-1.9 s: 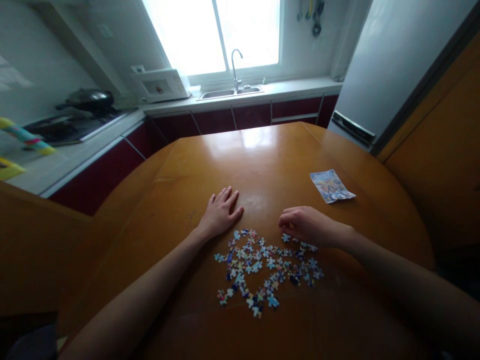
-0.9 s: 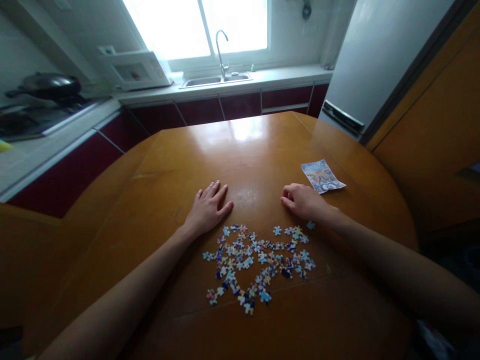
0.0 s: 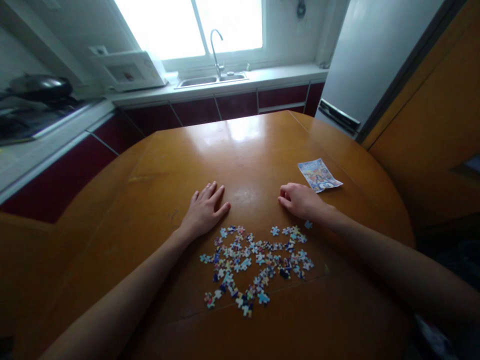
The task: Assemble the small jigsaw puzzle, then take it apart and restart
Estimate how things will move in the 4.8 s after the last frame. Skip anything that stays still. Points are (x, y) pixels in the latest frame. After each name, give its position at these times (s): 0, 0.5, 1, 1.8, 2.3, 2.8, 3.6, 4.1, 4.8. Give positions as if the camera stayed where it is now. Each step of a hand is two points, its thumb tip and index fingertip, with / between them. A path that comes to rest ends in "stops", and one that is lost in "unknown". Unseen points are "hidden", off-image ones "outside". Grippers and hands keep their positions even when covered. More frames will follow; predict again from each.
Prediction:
white and navy puzzle piece: (234, 293) (234, 293) (234, 293) (234, 293) (234, 293) (234, 293) (234, 293) (234, 299) (233, 208)

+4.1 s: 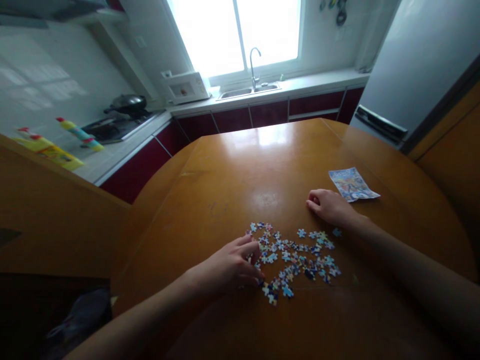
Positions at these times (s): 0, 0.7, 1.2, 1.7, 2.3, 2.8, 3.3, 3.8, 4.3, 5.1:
white and navy puzzle piece: (261, 283) (262, 205) (261, 205) (264, 210) (263, 238) (263, 218) (281, 242) (250, 221) (256, 235) (266, 223)
left hand: (261, 287)/(262, 283) (264, 203)/(261, 204) (258, 203)/(259, 203) (262, 211)/(262, 211) (261, 237)/(262, 237) (262, 220)/(261, 220) (281, 242)/(278, 243) (249, 224)/(247, 225) (254, 236)/(252, 237) (262, 225)/(262, 225)
right hand: (308, 203)/(311, 206) (309, 201)/(313, 206) (308, 201)/(313, 206) (295, 206)/(287, 208) (305, 195)/(300, 197) (310, 192)/(306, 194) (306, 197)/(303, 200) (306, 197)/(305, 201) (308, 197)/(306, 201) (314, 219)/(308, 223)

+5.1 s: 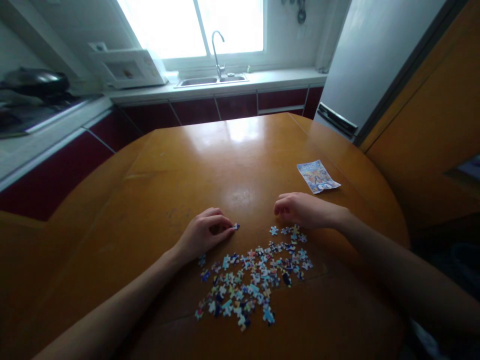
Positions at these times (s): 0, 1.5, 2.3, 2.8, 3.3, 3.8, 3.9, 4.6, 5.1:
purple puzzle piece: (205, 276) (205, 276) (205, 277) (228, 218) (232, 211) (230, 221) (232, 221) (231, 228) (232, 229)
left hand: (232, 230)/(232, 230) (207, 253)/(207, 251) (203, 278)/(203, 279) (231, 223)/(228, 221) (228, 231)/(229, 233) (231, 233)/(231, 236) (231, 234)/(232, 237) (232, 240)/(233, 242) (233, 240)/(233, 241)
right hand: (286, 216)/(280, 222) (280, 203)/(280, 206) (280, 204)/(279, 205) (230, 223)/(232, 220) (232, 210)/(230, 209) (234, 220)/(230, 221) (234, 221)/(229, 222) (235, 225)/(231, 228) (235, 226)/(232, 230)

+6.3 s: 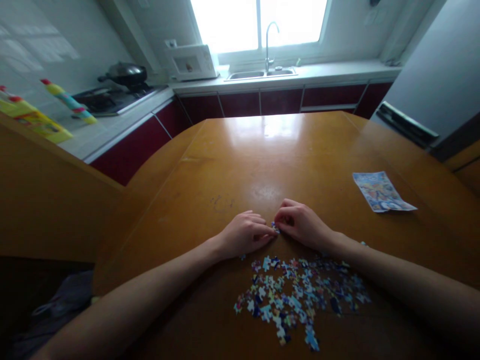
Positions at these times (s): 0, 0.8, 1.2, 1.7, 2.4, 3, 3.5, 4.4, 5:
left hand: (273, 236)/(274, 238) (274, 231)/(272, 231) (275, 233)/(272, 231) (274, 230)/(273, 230) (273, 231)/(273, 230) (273, 231)/(273, 232) (273, 230)/(274, 230) stops
right hand: (277, 224)/(277, 226) (281, 226)/(276, 227) (279, 230)/(276, 228) (279, 229)/(280, 233) (278, 229)/(277, 233) (279, 228)/(277, 229) (279, 229)/(278, 230) (292, 198)/(295, 204) (292, 197)/(294, 201)

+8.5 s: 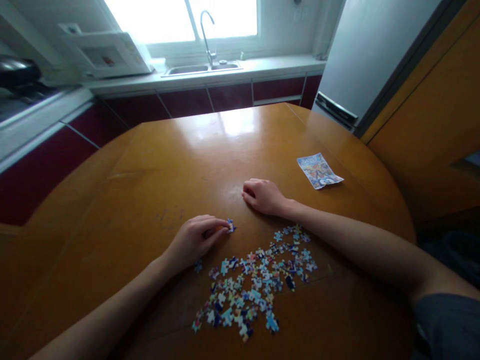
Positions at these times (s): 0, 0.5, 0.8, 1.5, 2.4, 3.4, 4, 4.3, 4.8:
left hand: (227, 231)/(229, 230) (227, 231)/(229, 230) (228, 231)/(229, 230) (227, 231)/(229, 228) (227, 231)/(228, 229) (221, 222)/(220, 225) (222, 226)/(223, 228) (213, 215)/(219, 214) (210, 213)/(217, 210)
right hand: (244, 194)/(248, 198) (244, 194)/(248, 198) (244, 193)/(246, 197) (298, 197)/(294, 199) (310, 220)/(302, 225) (298, 197)/(294, 199) (296, 193)/(294, 194) (256, 230)/(255, 231) (213, 279)/(218, 280)

